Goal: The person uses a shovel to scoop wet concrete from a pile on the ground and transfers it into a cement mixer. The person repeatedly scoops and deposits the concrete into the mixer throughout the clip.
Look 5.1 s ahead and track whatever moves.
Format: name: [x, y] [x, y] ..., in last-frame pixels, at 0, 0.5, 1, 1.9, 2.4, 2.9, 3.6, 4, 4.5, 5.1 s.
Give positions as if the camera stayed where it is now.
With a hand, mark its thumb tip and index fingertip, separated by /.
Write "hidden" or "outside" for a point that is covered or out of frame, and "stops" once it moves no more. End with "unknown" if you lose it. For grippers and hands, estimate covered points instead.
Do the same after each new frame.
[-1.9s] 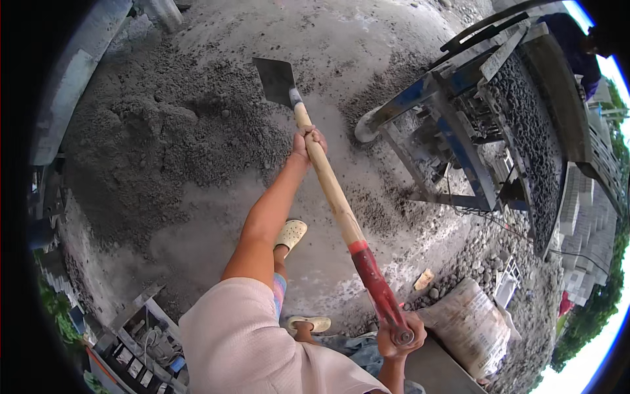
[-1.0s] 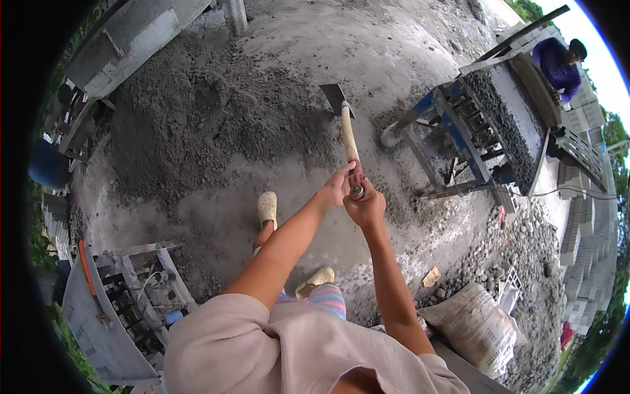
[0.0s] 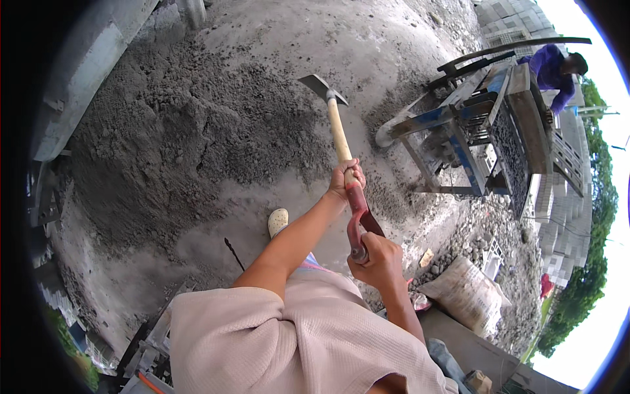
wooden shovel with red D-grip: [343, 150] [350, 166] [341, 281] [263, 266] [244, 224] [248, 234] [250, 244] [263, 201] [279, 259] [254, 255]
left hand: [356, 163]/[356, 163] [363, 155]/[372, 169] [323, 238]/[322, 245] [283, 267]/[285, 269] [268, 228]/[276, 232] [230, 215]/[230, 220] [236, 213]/[234, 217] [237, 162]/[226, 165] [260, 231]/[258, 236] [252, 241]/[252, 244]
right hand: [360, 256]/[368, 253] [407, 262]/[415, 254] [433, 356]/[434, 350] [330, 308]/[328, 307] [325, 257]/[324, 258] [352, 275]/[343, 282] [354, 314]/[342, 316] [348, 279]/[339, 284] [385, 306]/[379, 313] [350, 282]/[348, 289]

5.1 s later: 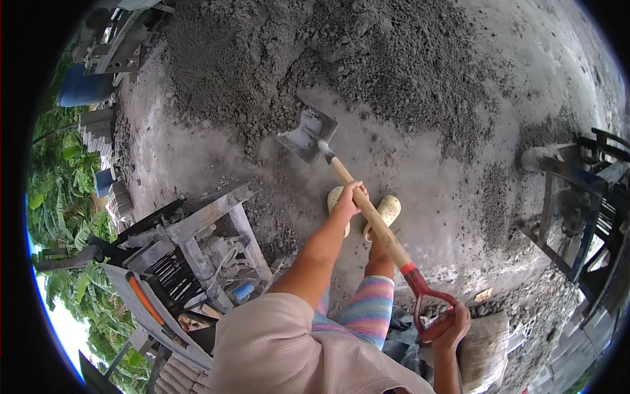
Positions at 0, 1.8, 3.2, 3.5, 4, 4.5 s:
wooden shovel with red D-grip: [364, 205] [316, 169] [391, 217] [363, 252] [285, 194] [257, 153]
left hand: [361, 183]/[360, 187] [305, 147]/[303, 151] [378, 168]/[375, 176] [355, 218]/[356, 226] [289, 172]/[288, 177] [287, 155]/[284, 158]
right hand: [463, 305]/[455, 310] [444, 257]/[432, 262] [487, 336]/[474, 340] [469, 356]/[458, 357] [369, 276]/[359, 281] [334, 214]/[328, 218]

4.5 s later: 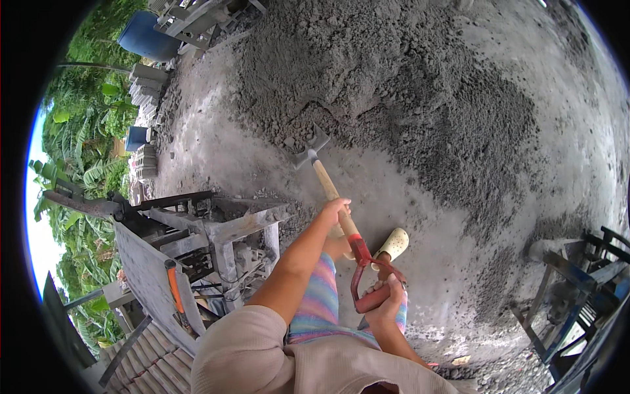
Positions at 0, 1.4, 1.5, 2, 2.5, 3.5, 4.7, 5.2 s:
wooden shovel with red D-grip: [333, 197] [340, 177] [343, 188] [377, 229] [463, 202] [402, 160] [481, 239] [494, 381]
left hand: [349, 202]/[345, 203] [328, 162]/[327, 165] [335, 168]/[333, 172] [372, 187]/[368, 190] [462, 163]/[450, 157] [398, 141]/[393, 145] [470, 160]/[459, 157] [490, 325]/[484, 332]
right hand: [396, 277]/[386, 277] [434, 266]/[422, 271] [441, 287]/[429, 290] [434, 353]/[421, 352] [438, 329]/[431, 335] [478, 326]/[468, 327] [453, 361]/[445, 359] outside

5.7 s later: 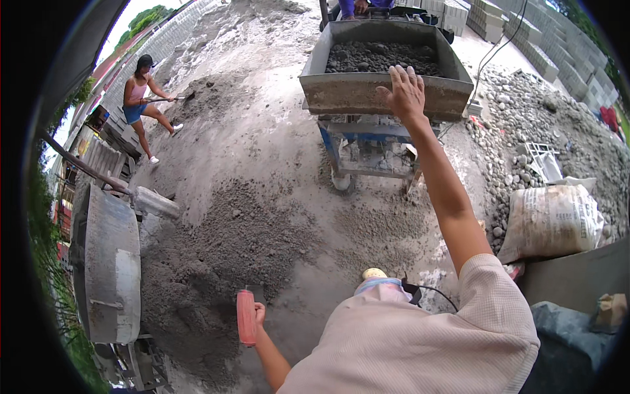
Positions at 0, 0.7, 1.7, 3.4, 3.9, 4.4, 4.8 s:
wooden shovel with red D-grip: [247, 313] [275, 325] [229, 342] [229, 342] [247, 317] [231, 330] [261, 318]
left hand: [236, 316]/[239, 317] [279, 326]/[281, 327] outside [261, 319]/[249, 304] [253, 327]/[257, 324] [236, 321]/[240, 317] [244, 303]/[249, 302]
right hand: [371, 87]/[381, 66] [378, 78]/[384, 64] [382, 73]/[385, 61] unknown

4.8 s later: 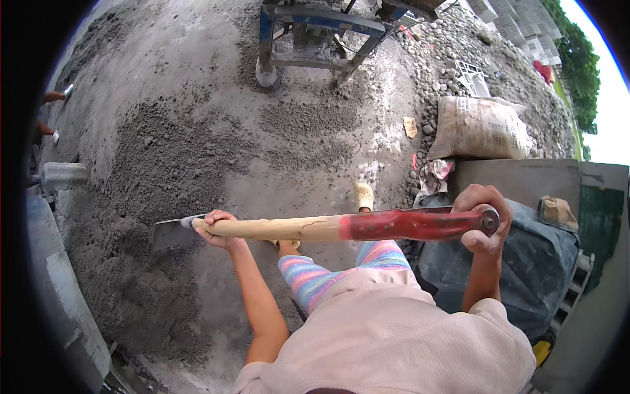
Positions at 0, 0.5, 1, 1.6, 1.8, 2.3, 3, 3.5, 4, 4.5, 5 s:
wooden shovel with red D-grip: [254, 230] [409, 174] [450, 143] [344, 122] [324, 153] [458, 164] [333, 162] [353, 196] [261, 208] [257, 203] [246, 195]
left hand: [200, 228]/[207, 224] [376, 164]/[376, 169] [432, 135]/[433, 138] [292, 124]/[294, 128] [265, 148]/[267, 153] [443, 156]/[444, 160] [286, 161]/[287, 165] [324, 193]/[324, 196] [267, 217]/[273, 217] [259, 274]/[262, 280] [225, 226]/[226, 232]
right hand: [462, 241]/[469, 210] [502, 188]/[502, 192] [526, 154]/[526, 157] [424, 119]/[425, 122] [422, 160]/[424, 162] [544, 169]/[543, 169] [423, 163]/[425, 160] [451, 192]/[451, 186] [355, 205]/[357, 208] [351, 212]/[352, 214] [340, 186]/[337, 195]

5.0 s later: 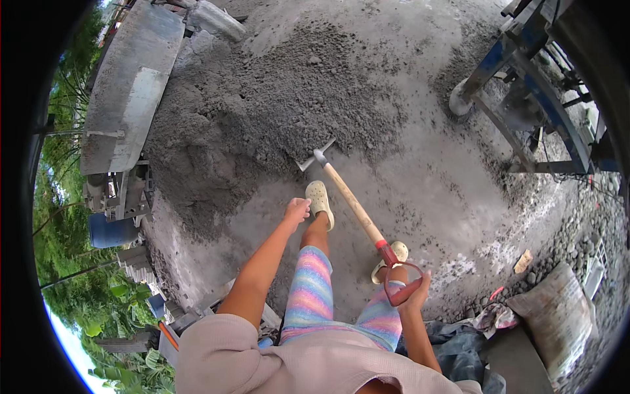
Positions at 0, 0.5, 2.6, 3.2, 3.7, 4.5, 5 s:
wooden shovel with red D-grip: [349, 199] [355, 210] [627, 204] [420, 240] [396, 198] [394, 173] [373, 166]
left hand: [310, 201]/[306, 205] [347, 184]/[346, 188] unknown
right hand: [428, 275]/[417, 278] [437, 294]/[424, 299] [479, 358]/[465, 360] [536, 343]/[524, 349] [484, 326]/[497, 310] [473, 249]/[481, 237] [480, 256]/[487, 253]

